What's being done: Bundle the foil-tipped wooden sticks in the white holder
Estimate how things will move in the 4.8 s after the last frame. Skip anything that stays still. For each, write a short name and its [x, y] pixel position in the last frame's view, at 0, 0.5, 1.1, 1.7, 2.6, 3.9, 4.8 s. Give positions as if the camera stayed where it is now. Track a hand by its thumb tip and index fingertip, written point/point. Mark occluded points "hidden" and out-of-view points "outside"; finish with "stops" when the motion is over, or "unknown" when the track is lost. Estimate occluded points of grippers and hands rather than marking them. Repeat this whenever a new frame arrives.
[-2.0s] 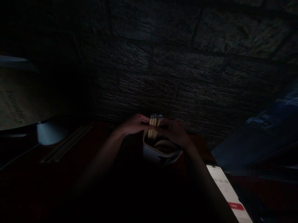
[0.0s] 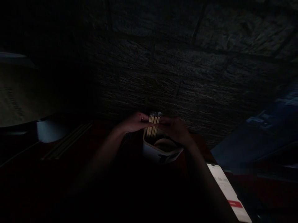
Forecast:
left hand: [154, 126]/[151, 129] [153, 127]/[153, 128] [153, 125]/[153, 124] [154, 127]/[156, 125] [156, 125]/[155, 125] [156, 126]/[157, 122] [154, 122]/[154, 119]

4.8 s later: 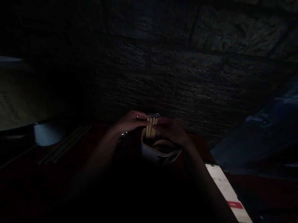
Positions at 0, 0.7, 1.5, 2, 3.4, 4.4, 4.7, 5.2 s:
bundle of foil-tipped wooden sticks: [152, 126] [152, 126] [153, 125] [152, 126] [154, 126] [154, 128] [153, 127] [153, 133]
left hand: [152, 124]/[152, 121] [153, 126]/[154, 122] [152, 127]/[153, 125] [152, 128]/[152, 126] [150, 119]/[147, 102] [157, 125]/[156, 116] [156, 136]/[159, 124] [152, 139]/[154, 132]
right hand: [154, 126]/[152, 124] [154, 126]/[152, 124] [154, 127]/[153, 126] [154, 128]/[152, 125] [161, 126]/[160, 120] [158, 132]/[156, 127] [159, 136]/[155, 129] [155, 138]/[153, 138]

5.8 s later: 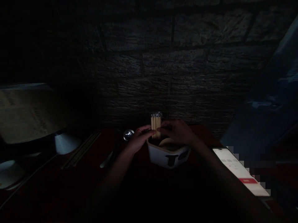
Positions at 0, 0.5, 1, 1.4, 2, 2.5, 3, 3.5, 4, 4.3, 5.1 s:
bundle of foil-tipped wooden sticks: [156, 125] [148, 123] stops
left hand: [157, 131]/[157, 126] [150, 129]/[150, 125] [147, 127]/[146, 124] [149, 128]/[149, 125] [148, 127]/[148, 123] [148, 126]/[148, 126] [149, 127]/[148, 125] [146, 125]/[147, 125] [147, 125]/[147, 126] [147, 126]/[147, 125] [149, 128]/[149, 126]
right hand: [159, 129]/[159, 130] [150, 128]/[151, 130] [151, 130]/[149, 128] [151, 131]/[151, 129] [151, 131]/[150, 127] [151, 132]/[152, 127] [151, 131]/[152, 126] [151, 131]/[152, 125] [151, 131]/[152, 126] stops

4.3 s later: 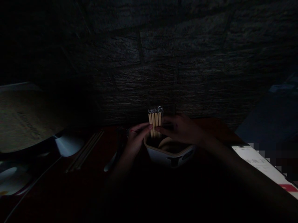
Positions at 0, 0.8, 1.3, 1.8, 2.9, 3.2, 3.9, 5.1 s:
right hand: [157, 128]/[157, 126] [157, 129]/[157, 127] [157, 130]/[158, 127] [159, 128]/[158, 127] [161, 126]/[161, 127] [162, 127]/[164, 128] [160, 128]/[158, 127] [159, 127]/[152, 123]

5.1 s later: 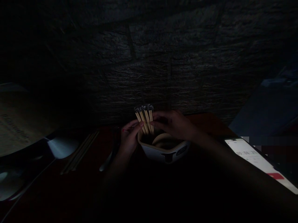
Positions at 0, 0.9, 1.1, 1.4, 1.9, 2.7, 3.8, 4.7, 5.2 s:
right hand: [153, 124]/[146, 120] [154, 122]/[152, 124] [154, 122]/[151, 122] [152, 124]/[147, 113] [152, 120]/[148, 116] [146, 123]/[145, 119] [147, 121]/[145, 114] [148, 122]/[143, 112] [144, 117]/[146, 109]

